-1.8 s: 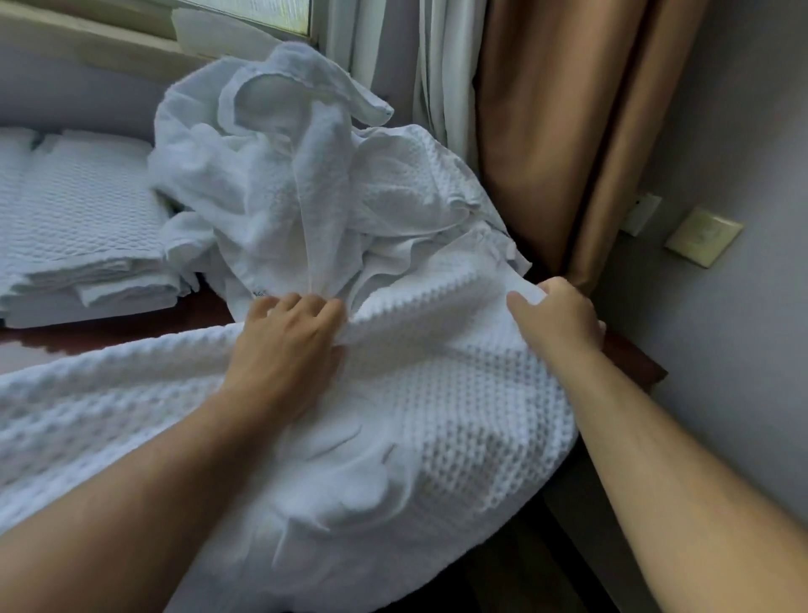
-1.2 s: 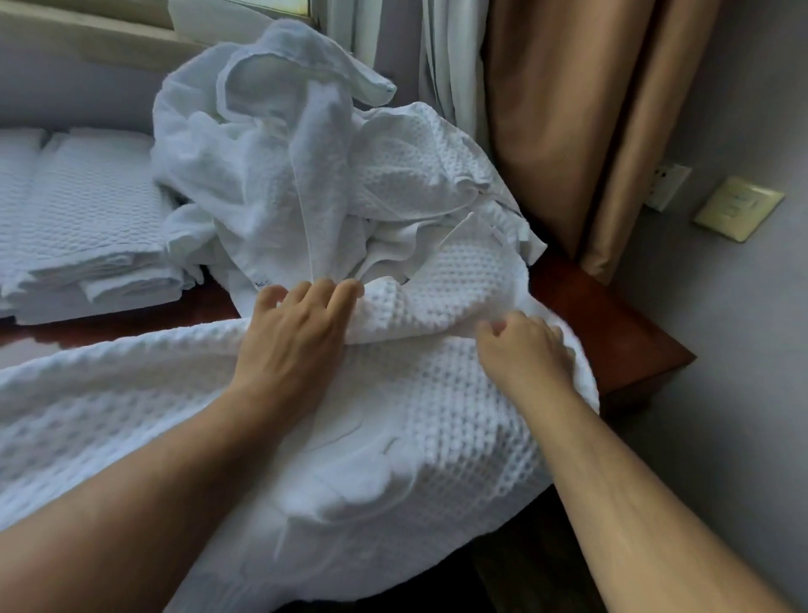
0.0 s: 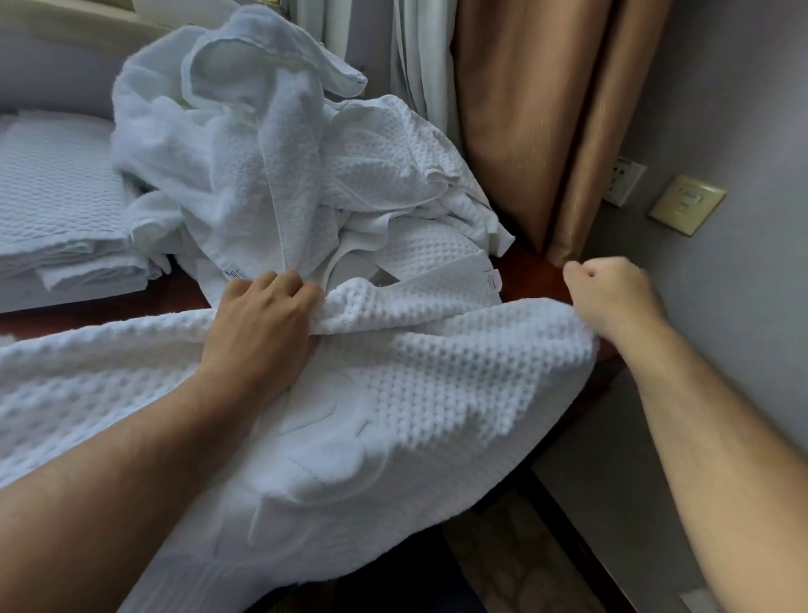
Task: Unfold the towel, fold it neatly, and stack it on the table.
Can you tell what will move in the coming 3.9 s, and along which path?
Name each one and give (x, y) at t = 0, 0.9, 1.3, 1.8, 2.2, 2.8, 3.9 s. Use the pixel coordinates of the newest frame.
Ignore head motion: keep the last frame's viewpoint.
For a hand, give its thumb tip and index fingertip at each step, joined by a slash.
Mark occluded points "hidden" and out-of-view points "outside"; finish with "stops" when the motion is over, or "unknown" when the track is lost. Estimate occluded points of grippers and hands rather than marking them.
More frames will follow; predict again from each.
white textured towel with embossed logo: (316, 442) (317, 447) (321, 450) (309, 454) (301, 495) (286, 530) (295, 487)
left hand: (303, 334)/(301, 309) (305, 330)/(306, 303) (302, 323)/(314, 312) (296, 338)/(310, 312) (296, 380)/(302, 372) (369, 451)/(324, 407) (354, 382)/(328, 384)
right hand: (564, 264)/(568, 297) (525, 314)/(528, 332) (441, 256)/(455, 314) (443, 258)/(433, 271) (465, 281)/(464, 284) (478, 343)/(492, 325) (505, 303)/(501, 300)

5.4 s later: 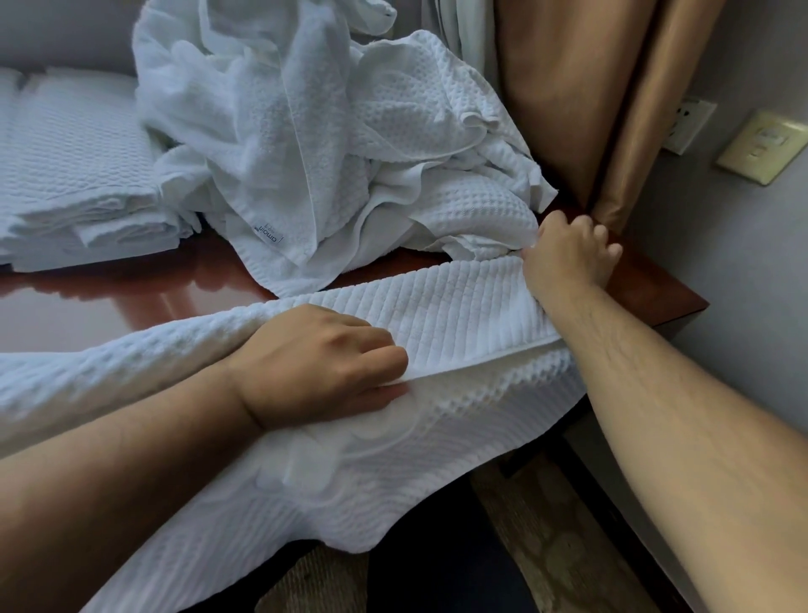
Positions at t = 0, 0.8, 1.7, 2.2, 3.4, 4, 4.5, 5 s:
white textured towel with embossed logo: (335, 449) (250, 450) (209, 549) (220, 482) (157, 436) (133, 507) (158, 461) (254, 445)
left hand: (400, 376)/(367, 368) (182, 408)/(133, 378) outside outside outside outside (30, 408)/(41, 363) (212, 403)/(190, 411)
right hand: (533, 241)/(546, 235) (236, 330)/(258, 339) outside/(33, 477) outside/(2, 382) outside/(44, 291) (61, 425)/(93, 421) (180, 381)/(199, 369) (380, 368)/(359, 353)

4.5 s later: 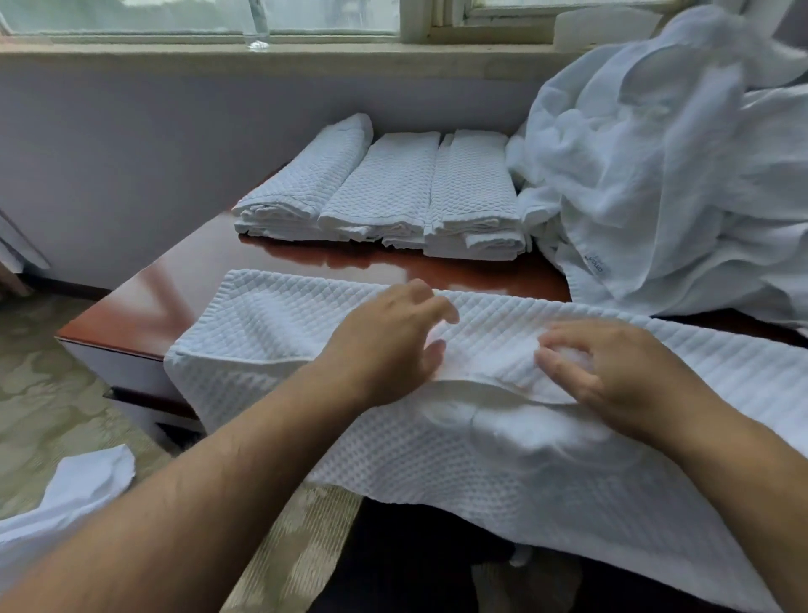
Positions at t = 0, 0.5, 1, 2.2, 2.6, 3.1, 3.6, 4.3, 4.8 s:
white textured towel with embossed logo: (499, 404) (570, 428) (572, 430) (574, 438) (538, 424) (526, 394) (502, 391) (529, 400) (543, 399)
left hand: (450, 337)/(457, 313) (563, 380)/(533, 380) (560, 385)/(538, 386) (653, 352)/(654, 330) (531, 326)/(469, 283) (528, 299)/(483, 260) (732, 466)/(712, 448) (769, 450)/(761, 419) (769, 431)/(755, 401)
right hand: (537, 356)/(535, 353) (713, 420)/(682, 397) (692, 420)/(695, 409) (775, 350)/outside (674, 334)/(789, 337) (668, 304)/(769, 312) outside outside outside

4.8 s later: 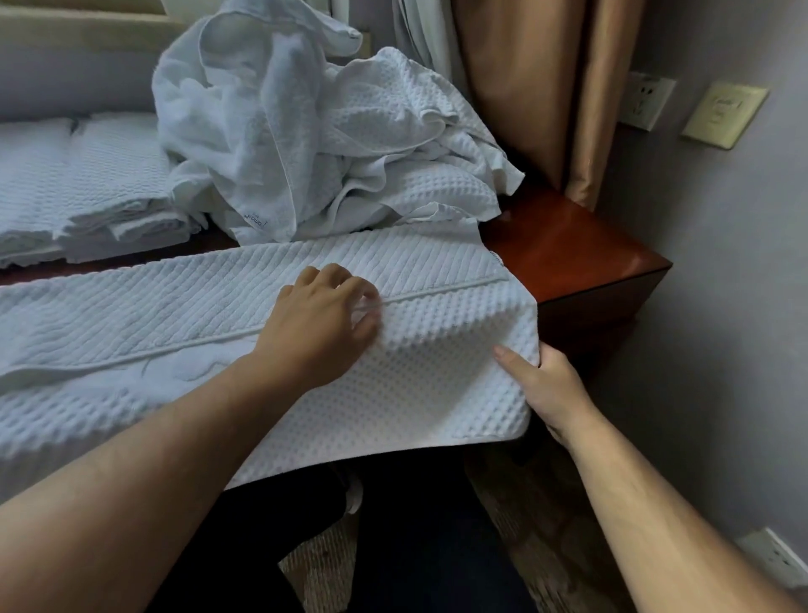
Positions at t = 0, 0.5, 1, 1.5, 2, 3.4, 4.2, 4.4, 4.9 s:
white textured towel with embossed logo: (221, 360) (222, 333) (236, 327) (279, 305) (196, 291) (63, 346) outside outside (60, 341)
left hand: (379, 308)/(376, 292) (386, 289)/(367, 329) (347, 253)/(317, 268) (366, 247)/(334, 238) (169, 250)/(174, 252) outside outside outside outside
right hand: (494, 346)/(491, 343) (513, 275)/(482, 248) (425, 214)/(442, 233) (444, 224)/(466, 241) (247, 242)/(269, 242) outside outside outside outside

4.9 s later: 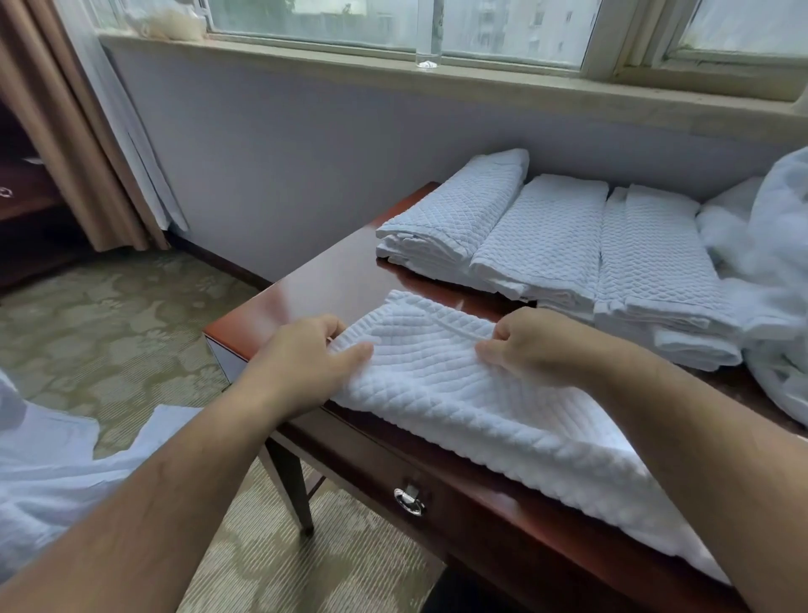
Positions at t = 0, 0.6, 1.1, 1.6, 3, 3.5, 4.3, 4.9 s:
white textured towel with embossed logo: (600, 442) (616, 463) (669, 475) (702, 504) (753, 512) (740, 523) (752, 526) outside
left hand: (368, 340)/(351, 354) (348, 335)/(339, 333) (554, 439)/(558, 381) (733, 443)/(715, 392) outside outside outside outside
right hand: (476, 344)/(507, 363) (526, 344)/(539, 353) (716, 427)/(765, 442) outside outside outside outside unknown

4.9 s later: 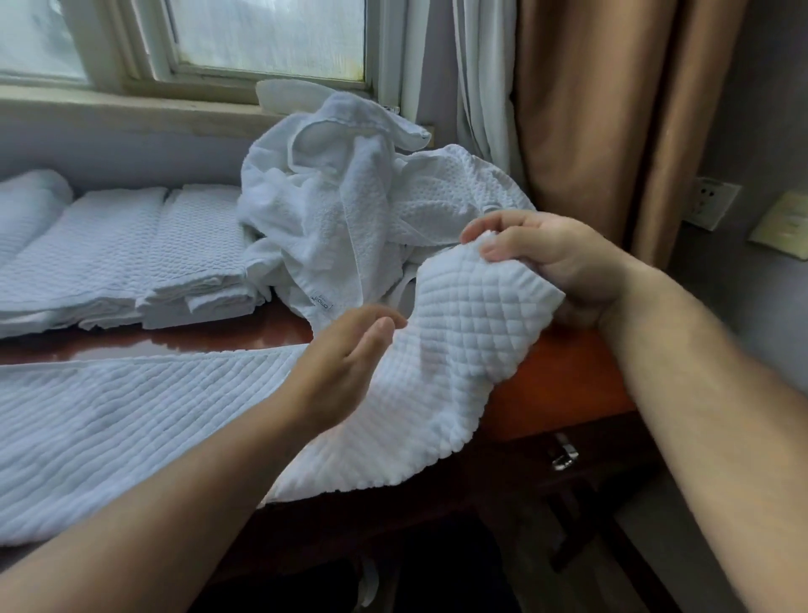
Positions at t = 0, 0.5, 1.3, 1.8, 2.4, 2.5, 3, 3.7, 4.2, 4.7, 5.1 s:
white textured towel with embossed logo: (246, 404) (62, 424) outside (20, 449) outside outside outside outside outside outside outside
left hand: (385, 320)/(406, 328) (190, 351)/(207, 351) outside outside outside outside outside (13, 475)/(55, 408) (79, 443)/(102, 386) (103, 429)/(110, 381) (96, 406)/(72, 347)
right hand: (480, 252)/(463, 242) (208, 227)/(209, 244) outside/(23, 362) (26, 355)/(79, 363) (33, 403)/(84, 413) (17, 399)/(76, 410) (48, 419)/(85, 406) (116, 403)/(102, 389) (206, 361)/(235, 354) (112, 471)/(148, 499) (161, 361)/(149, 357)

